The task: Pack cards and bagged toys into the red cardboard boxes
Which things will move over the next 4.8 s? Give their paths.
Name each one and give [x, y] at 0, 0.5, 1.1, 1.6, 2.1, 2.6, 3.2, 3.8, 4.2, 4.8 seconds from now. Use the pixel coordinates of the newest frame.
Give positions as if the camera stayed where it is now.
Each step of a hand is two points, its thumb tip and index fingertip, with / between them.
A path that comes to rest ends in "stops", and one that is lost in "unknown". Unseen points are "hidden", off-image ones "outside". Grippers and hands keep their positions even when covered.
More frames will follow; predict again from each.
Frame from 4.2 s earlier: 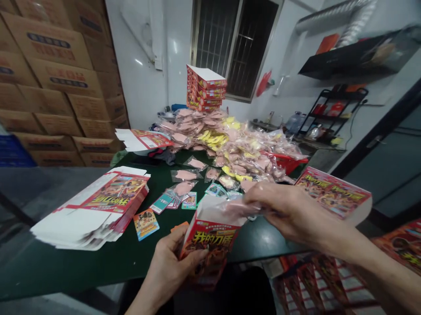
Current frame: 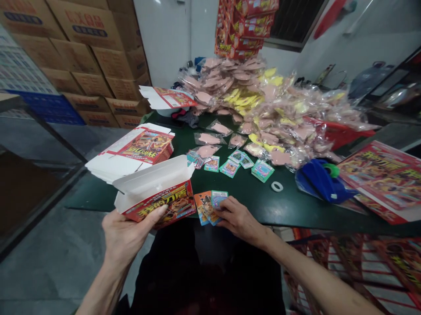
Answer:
red cardboard box: [158, 198] [168, 185] [187, 177] [220, 187] [220, 189] [225, 185] [226, 182] [225, 186] [225, 186] [221, 180]
small bunch of picture cards: [214, 205] [211, 196] [260, 159] hidden hidden hidden hidden hidden hidden hidden
left hand: [162, 208]/[154, 204] [172, 194]/[165, 191] [190, 188]/[183, 180] [214, 198]/[214, 184] [221, 200]/[220, 186] [210, 190]/[211, 174] [210, 168]/[209, 166] [217, 175]/[221, 170] [216, 174]/[221, 175] [215, 177]/[216, 169]
right hand: [215, 224]/[214, 218] [212, 201]/[212, 206] [268, 167]/[273, 153] [257, 176]/[248, 165] [229, 200]/[207, 171] [247, 187]/[255, 171] [248, 180]/[247, 167] [247, 181]/[246, 174] [249, 183]/[242, 178] [266, 189]/[276, 172]

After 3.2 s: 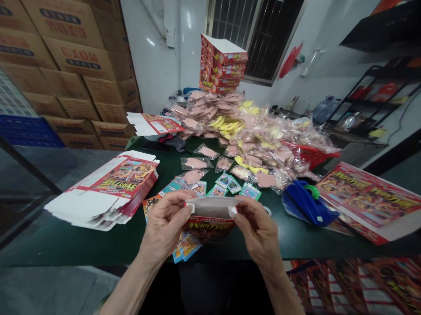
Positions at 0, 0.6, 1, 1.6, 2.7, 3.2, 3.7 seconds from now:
left hand: [193, 208]/[192, 205] [201, 213]/[205, 208] [200, 212]/[205, 214] [200, 214]/[201, 205] [207, 212]/[203, 205] [208, 211]/[202, 199] [213, 223]/[207, 209]
right hand: [235, 215]/[232, 202] [233, 218]/[232, 211] [235, 220]/[228, 217] [254, 224]/[262, 205] [337, 205]/[334, 206] [327, 216]/[324, 219] [231, 224]/[225, 241]

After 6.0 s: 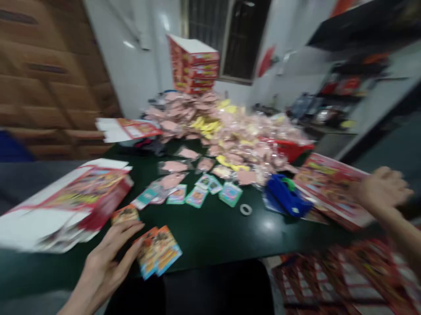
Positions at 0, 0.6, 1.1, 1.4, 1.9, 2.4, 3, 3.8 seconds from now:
red cardboard box: [76, 192] [58, 204] [54, 215] [137, 238] [186, 200] [182, 211] [177, 213] [175, 218]
left hand: [140, 244]/[141, 229] [57, 238]/[62, 220] [11, 257]/outside [133, 245]/[133, 219] [179, 215]/[178, 204] [177, 220]/[174, 211] [156, 193]/[167, 196] [156, 197]/[162, 199]
right hand: [342, 166]/[364, 161] [86, 176]/[89, 170] [60, 174]/[74, 169] [100, 220]/[107, 229] [212, 200]/[222, 193] [201, 198]/[208, 177] [206, 199]/[196, 195] [204, 206]/[200, 200]

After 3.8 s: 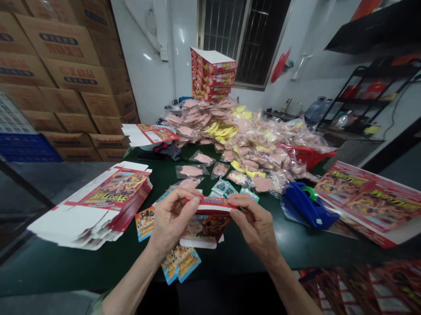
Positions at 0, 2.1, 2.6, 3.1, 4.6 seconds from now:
right hand: [234, 211]/[229, 205] [328, 197]/[326, 199] [336, 210]/[332, 208] [320, 225]/[318, 233] [225, 232]/[226, 204]

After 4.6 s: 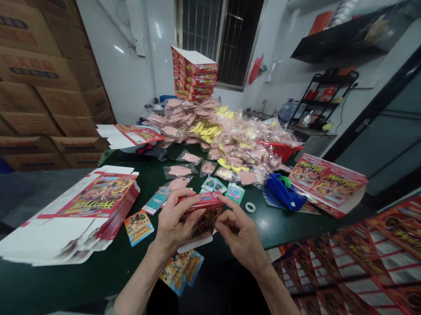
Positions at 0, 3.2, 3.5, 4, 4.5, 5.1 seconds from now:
red cardboard box: [201, 217] hidden [188, 238] [211, 262] [208, 242] [208, 242]
bagged pink toy: hidden [225, 182] [257, 184] [245, 192] [226, 207] [198, 187]
right hand: [218, 222]/[217, 198] [231, 174]/[225, 176] [277, 173]/[269, 176] [267, 193]/[281, 198] [238, 215]/[209, 205] [232, 186]/[238, 192]

